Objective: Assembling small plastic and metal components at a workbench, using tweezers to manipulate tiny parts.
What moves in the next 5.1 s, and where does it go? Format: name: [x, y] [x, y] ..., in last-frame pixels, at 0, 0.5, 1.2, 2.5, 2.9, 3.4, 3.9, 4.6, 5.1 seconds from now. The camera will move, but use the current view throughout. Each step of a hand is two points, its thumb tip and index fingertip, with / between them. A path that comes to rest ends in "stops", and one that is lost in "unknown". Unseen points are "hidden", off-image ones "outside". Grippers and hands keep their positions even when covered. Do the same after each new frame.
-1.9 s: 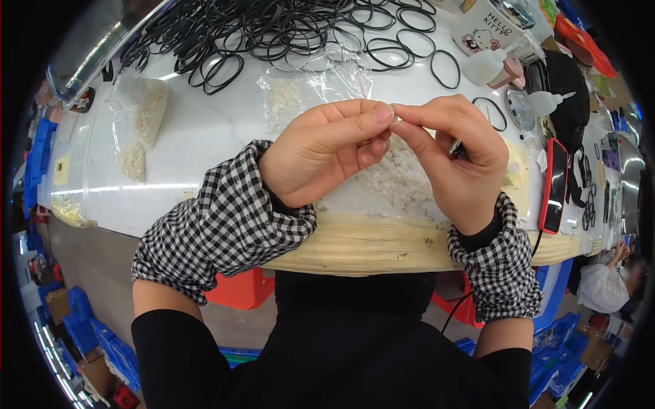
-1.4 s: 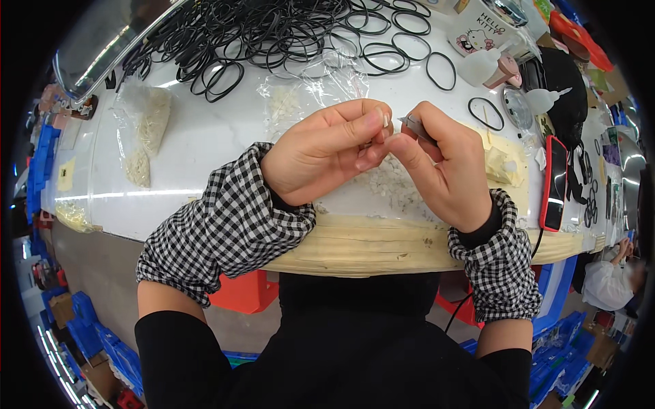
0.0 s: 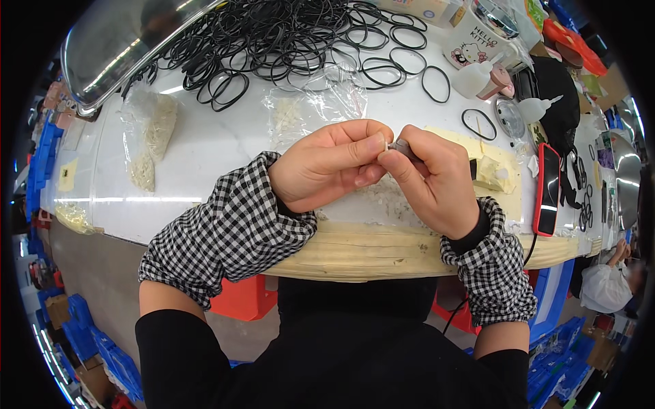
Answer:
small metal trimming blade: [403, 148] [403, 150] [407, 159] [407, 145] [408, 149] [408, 149] [372, 171] [423, 155] [436, 154]
right hand: [380, 157]/[406, 163] [379, 160]/[406, 165] [381, 173]/[412, 174] [383, 156]/[414, 160] [383, 158]/[413, 165] [384, 160]/[412, 165] [376, 179]/[379, 169] [409, 152]/[401, 136] [403, 148]/[405, 139]

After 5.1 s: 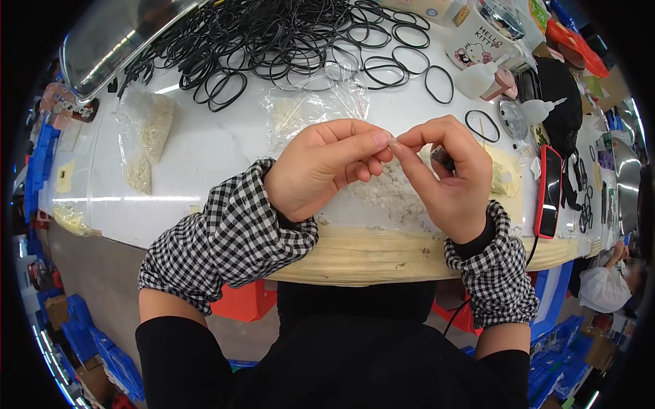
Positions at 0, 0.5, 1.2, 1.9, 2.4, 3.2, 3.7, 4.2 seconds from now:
small metal trimming blade: [442, 157] [447, 165] [412, 155] [408, 155] [408, 156] [408, 161] [414, 153] [367, 181]
tiny white plastic part: [393, 141] [394, 147] [394, 154] [392, 155] [394, 155] [392, 147] [367, 114] hidden
left hand: [377, 137]/[390, 144] [383, 133]/[395, 154] [381, 142]/[393, 163] [381, 142]/[394, 161] [382, 142]/[395, 162] [379, 135]/[391, 155] [357, 106]/[367, 111] [336, 96]/[350, 98]
right hand: [409, 151]/[411, 142] [400, 156]/[408, 148] [384, 166]/[416, 171] [383, 167]/[413, 170] [383, 166]/[412, 172] [382, 174]/[412, 177] [391, 160]/[409, 157] [381, 182]/[377, 173]

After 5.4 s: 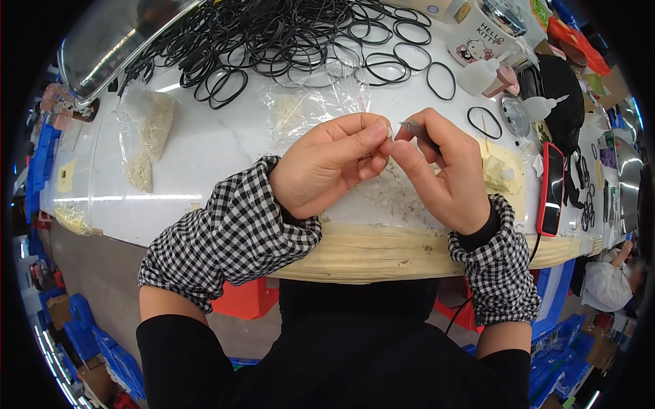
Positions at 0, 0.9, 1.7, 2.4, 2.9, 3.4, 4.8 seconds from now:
small metal trimming blade: [421, 133] [411, 139] [411, 141] [426, 135] [380, 161] [426, 129] [409, 143]
tiny white plastic part: [390, 132] [396, 135] [395, 141] [383, 120] hidden hidden hidden
left hand: [378, 124]/[392, 138] [381, 125]/[397, 133] [382, 130]/[395, 141] [370, 114]/[377, 126] [334, 91]/[342, 89] [371, 118]/[388, 127] [375, 128]/[393, 140]
right hand: [392, 147]/[411, 145] [389, 145]/[418, 163] [387, 152]/[417, 164] [396, 148]/[420, 151] [375, 170]/[380, 160] [397, 130]/[403, 127] [383, 154]/[408, 162]

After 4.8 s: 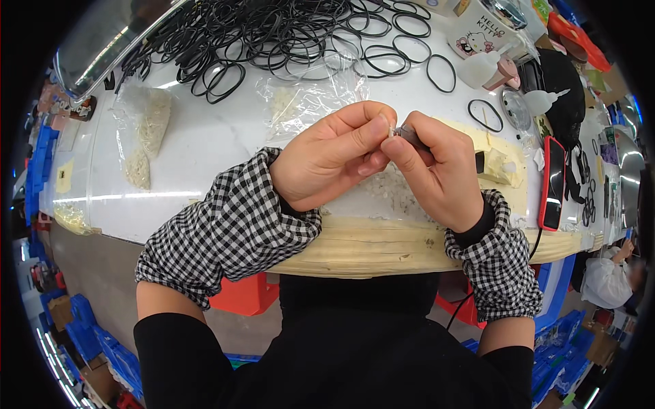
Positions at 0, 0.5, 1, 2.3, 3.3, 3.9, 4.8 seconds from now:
small metal trimming blade: [409, 135] [408, 138] hidden [405, 123] [443, 140] [415, 134] [411, 138]
tiny white plastic part: hidden hidden hidden hidden [391, 123] [391, 127] [394, 138]
left hand: [375, 119]/[393, 131] [378, 123]/[397, 133] [377, 124]/[396, 134] [350, 92]/[366, 97] [376, 119]/[390, 132] [379, 116]/[396, 134] [381, 127]/[399, 144]

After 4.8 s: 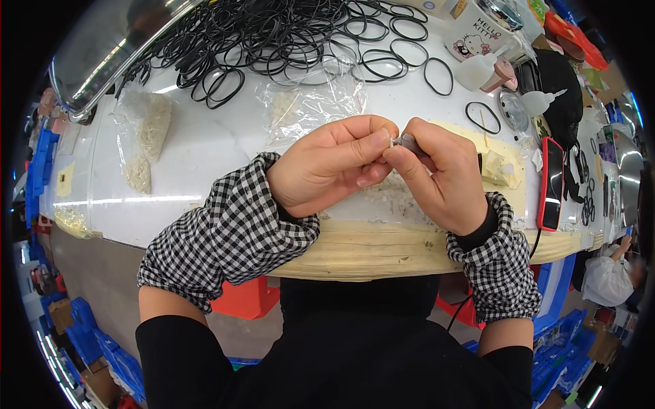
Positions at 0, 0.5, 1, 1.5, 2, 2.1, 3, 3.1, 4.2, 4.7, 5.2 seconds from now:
small metal trimming blade: [408, 142] [409, 143] [410, 147] [369, 170] [393, 137] [413, 124] [435, 150] [431, 156] [404, 143] stops
tiny white plastic part: hidden hidden hidden hidden hidden hidden [384, 126] [381, 127] [387, 140] [389, 144] [390, 145]
left hand: [378, 131]/[396, 148] [378, 133]/[395, 149] [379, 126]/[390, 146] [321, 87]/[334, 86] [345, 96]/[358, 101] [369, 114]/[389, 128] [368, 120]/[384, 130] [370, 119]/[386, 133] [374, 127]/[388, 146] stops
right hand: [382, 154]/[411, 157] [383, 156]/[414, 158] [384, 160]/[416, 163] [367, 179]/[375, 169] [384, 149]/[398, 136] [397, 136]/[406, 122] [402, 141]/[397, 125] [397, 143]/[395, 126] [380, 152]/[407, 162] [382, 155]/[402, 165] [380, 157]/[409, 165]

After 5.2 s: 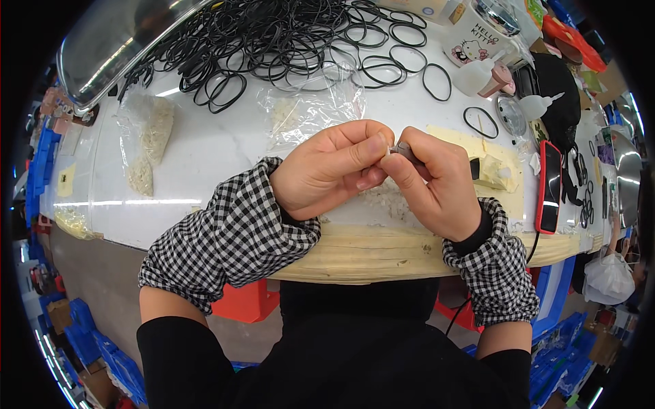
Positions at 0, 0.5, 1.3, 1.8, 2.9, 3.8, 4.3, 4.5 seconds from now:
small metal trimming blade: [404, 150] [408, 142] [436, 132] [434, 142] [407, 146] [407, 151] stops
tiny white plastic part: hidden hidden [388, 126] [386, 131] [390, 147] stops
left hand: [375, 137]/[386, 155] [339, 92]/[352, 95] [367, 118]/[379, 129] [373, 126]/[382, 137] [380, 138]/[394, 155] stops
right hand: [379, 162]/[408, 170] [390, 155]/[407, 153] [397, 135]/[405, 128] [396, 139]/[395, 128] [383, 158]/[414, 163] [384, 161]/[409, 172] stops

